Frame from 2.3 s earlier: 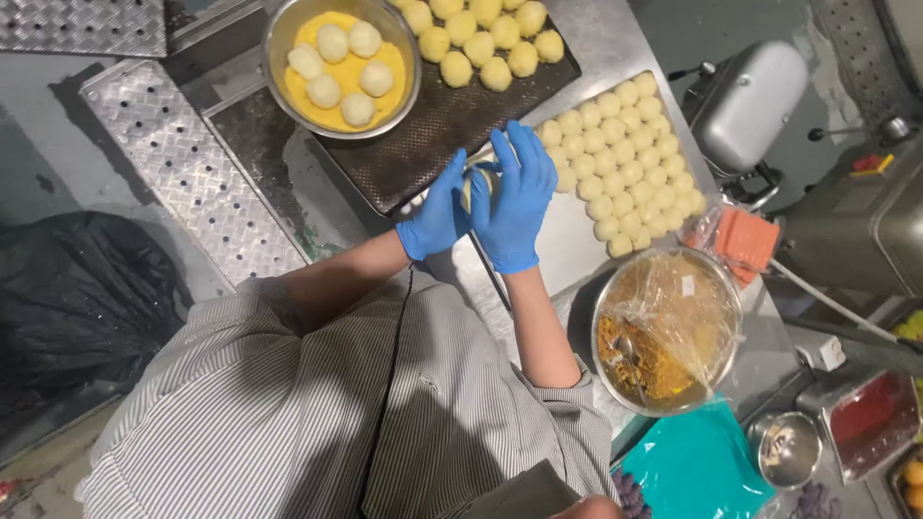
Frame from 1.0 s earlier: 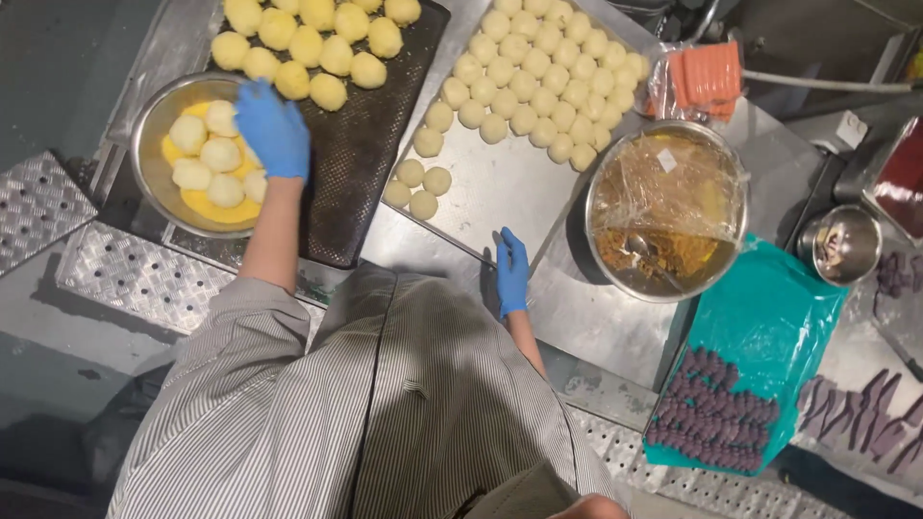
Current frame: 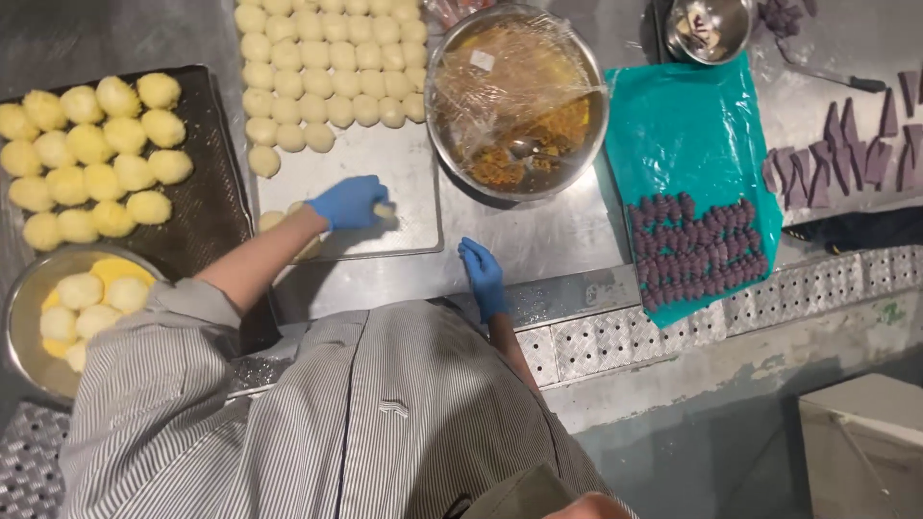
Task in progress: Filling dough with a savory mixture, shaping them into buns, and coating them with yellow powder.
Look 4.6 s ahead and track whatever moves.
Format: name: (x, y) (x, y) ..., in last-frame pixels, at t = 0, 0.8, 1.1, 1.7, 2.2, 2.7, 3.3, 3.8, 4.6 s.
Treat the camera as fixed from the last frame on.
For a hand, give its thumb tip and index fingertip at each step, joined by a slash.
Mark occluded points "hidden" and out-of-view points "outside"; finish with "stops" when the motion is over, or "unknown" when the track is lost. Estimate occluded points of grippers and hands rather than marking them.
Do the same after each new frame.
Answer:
pale dough piece: (384, 213) (491, 229) (496, 228) (500, 240) (498, 233) (506, 220) stops
left hand: (383, 221)/(381, 207) (479, 259)/(499, 235) (488, 256)/(503, 227) (486, 251)/(503, 225) (483, 251)/(508, 219) (474, 254)/(498, 226) (480, 262)/(495, 232) (495, 232)/(510, 203) (481, 245)/(498, 212)
right hand: (467, 252)/(465, 239) (484, 260)/(501, 232) (493, 253)/(508, 230) (504, 248)/(506, 217) (486, 253)/(505, 223) (492, 265)/(504, 229) (496, 274)/(503, 239) (503, 244)/(518, 220) (491, 256)/(517, 227)

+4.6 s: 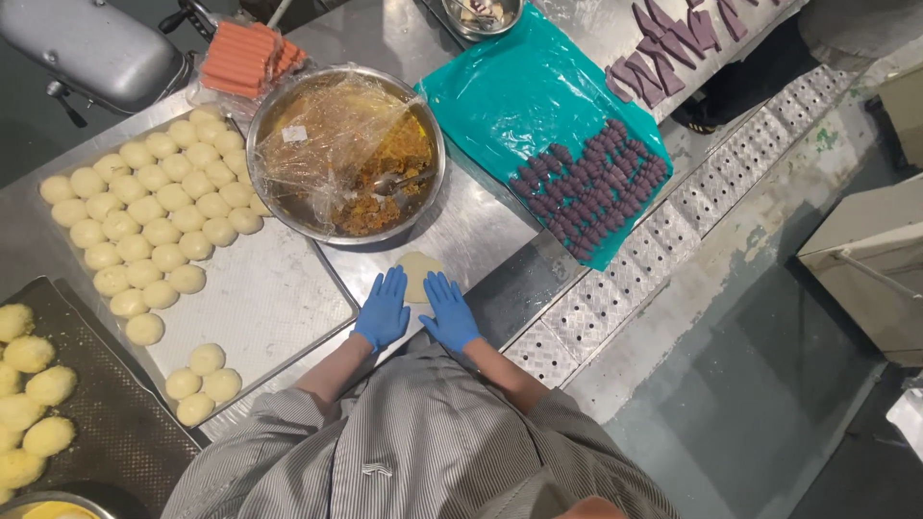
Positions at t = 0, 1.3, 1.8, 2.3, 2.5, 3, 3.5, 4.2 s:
pale dough piece: (417, 277) (417, 280) (424, 286) (416, 258) (383, 254) (368, 292) (328, 300) (325, 298)
left hand: (404, 313)/(402, 276) (418, 261)/(415, 252) (418, 284)/(413, 283) (357, 266)/(378, 272) (338, 241)/(381, 231) (365, 303)/(376, 277) (317, 313)/(330, 284) (310, 313)/(323, 284)
right hand: (419, 316)/(427, 278) (418, 291)/(424, 262) (422, 291)/(424, 269) (413, 262)/(416, 251) (383, 311)/(376, 276) (397, 270)/(394, 263) (425, 189)/(430, 189) (417, 202)/(420, 206)

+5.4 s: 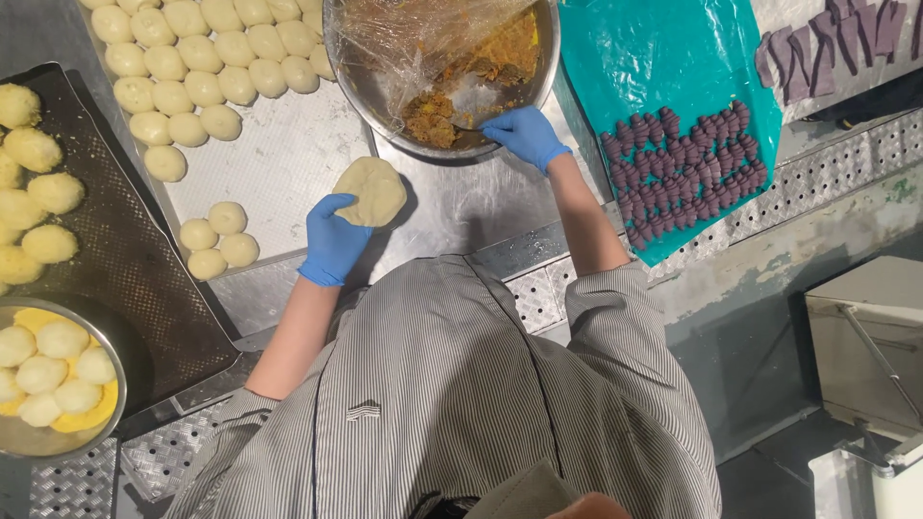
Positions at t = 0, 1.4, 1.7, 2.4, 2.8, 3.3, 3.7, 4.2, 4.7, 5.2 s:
pale dough piece: (369, 192) (443, 102) (444, 102) (419, 136) (432, 158) (457, 185) (462, 203) (453, 211) (450, 211) (459, 195)
metal spoon: (473, 124) (477, 95) (449, 107) (475, 119) stops
left hand: (347, 200)/(369, 172) (409, 85)/(442, 73) (410, 84)/(436, 73) (411, 136)/(420, 102) (438, 156)/(443, 123) (463, 184)/(475, 135) (472, 205)/(475, 145) (448, 208)/(464, 179) (450, 211)/(457, 177) (448, 186)/(446, 172)
right hand: (485, 133)/(482, 125) (495, 142)/(499, 118) (470, 162)/(467, 137) (459, 151)/(463, 137) (468, 166)/(469, 150) (487, 185)/(504, 140) (485, 207)/(485, 180) (479, 213)/(477, 201) (462, 223)/(449, 207) (475, 212)/(465, 195)

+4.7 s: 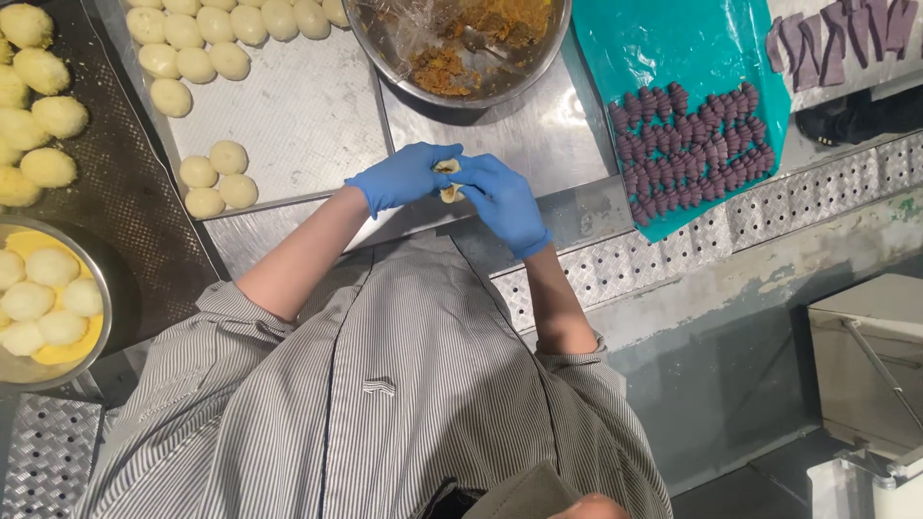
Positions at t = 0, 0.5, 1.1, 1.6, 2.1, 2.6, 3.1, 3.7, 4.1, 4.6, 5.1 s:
pale dough piece: (450, 179) (461, 162) (472, 172) (490, 179) (467, 192) (458, 177) (466, 163) (463, 133) (444, 126) (425, 164) (318, 222)
left hand: (450, 180)/(459, 147) (450, 153)/(449, 140) (467, 173)/(476, 156) (481, 182)/(501, 138) (479, 140)/(503, 157) (474, 127)/(500, 148) (454, 127)/(490, 130) (432, 111)/(461, 88) (423, 117)/(445, 86) (394, 128)/(437, 112) (366, 211)/(339, 185)
right hand: (462, 189)/(450, 172) (476, 181)/(466, 162) (485, 175)/(489, 152) (485, 185)/(493, 148) (481, 184)/(481, 164) (484, 184)/(465, 151) (478, 158)/(481, 135) (468, 176)/(487, 113) (432, 234)/(434, 173) (452, 192)/(443, 177) (274, 237)/(240, 205)

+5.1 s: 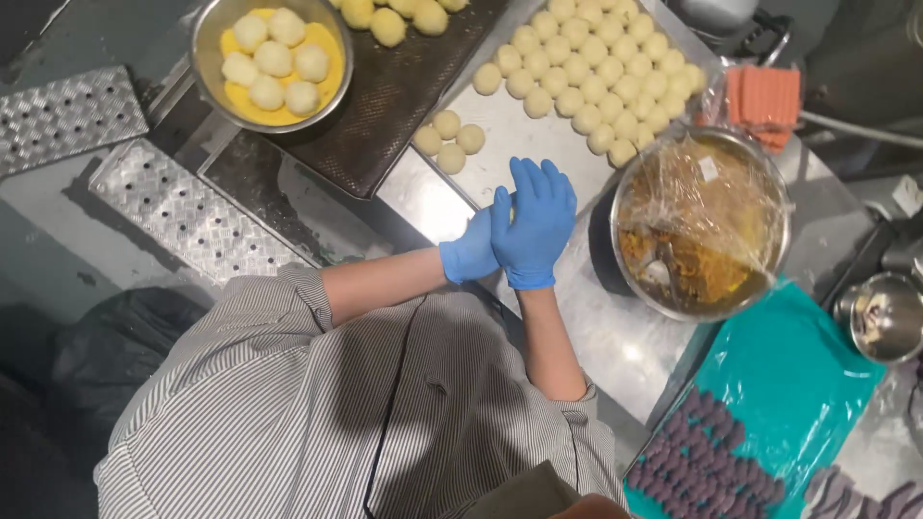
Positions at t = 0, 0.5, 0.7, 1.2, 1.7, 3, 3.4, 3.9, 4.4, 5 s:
filled dough bun: (312, 62) (312, 62) (312, 62) (312, 62) (312, 62) (369, 121) (363, 87) (349, 77) (360, 102) (380, 104)
pale dough piece: (512, 213) (313, 117) (312, 100) (299, 90) (312, 93) (272, 77) (272, 71) (277, 74) (272, 78) (274, 82)
steel bowl of yellow powder: (271, 55) (271, 55) (271, 55) (290, 75) (324, 103) (256, 20) (253, 10) (263, 12) (268, 13) (271, 17)
left hand: (528, 241)/(536, 210) (287, 92)/(314, 88) (293, 76)/(314, 74) (272, 61)/(295, 63) (322, 89)/(315, 70) (290, 75)/(278, 48) (288, 72)/(277, 44) (293, 73)/(283, 48) stops
right hand: (500, 193)/(517, 159) (520, 221)/(515, 200) (539, 232)/(536, 215) (531, 237)/(524, 225) (436, 158)/(441, 130) (360, 109)/(371, 108) (371, 123)/(370, 83) (355, 99)/(345, 51) (379, 94)/(362, 62) (351, 133)/(375, 139)

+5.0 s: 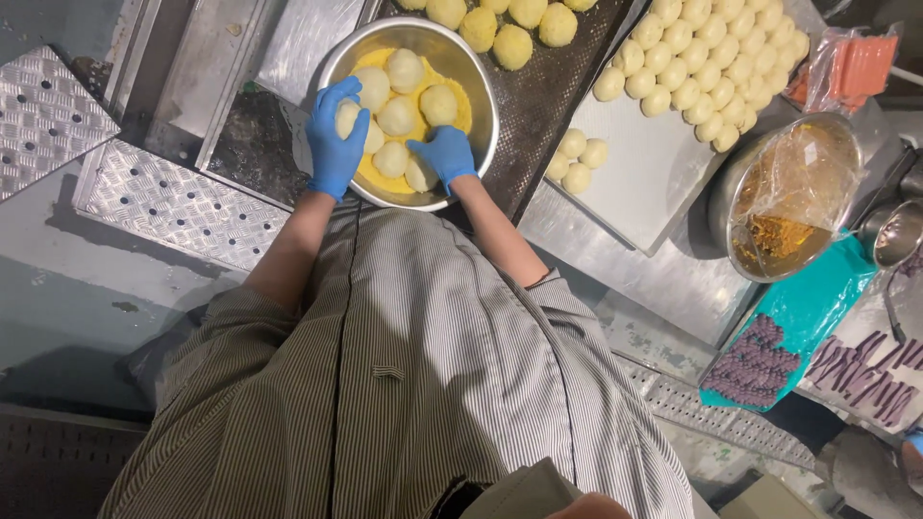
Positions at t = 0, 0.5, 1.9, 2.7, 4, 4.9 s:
filled dough bun: (438, 105) (431, 102) hidden hidden (572, 190) (543, 192)
pale dough piece: (348, 120) (346, 117) (320, 144) (473, 183) stops
steel bowl of yellow powder: (408, 114) (407, 112) (418, 137) (556, 201) stops
left hand: (362, 110)/(354, 84) (363, 111)/(356, 82) (335, 136)/(335, 122) (493, 185)/(498, 185) (488, 182)/(493, 173) (490, 181)/(494, 172)
right hand: (407, 143)/(431, 145) (424, 116)/(446, 80) (485, 167)/(488, 165) (598, 235)/(603, 230) (563, 200)/(589, 176) (547, 221)/(553, 213)

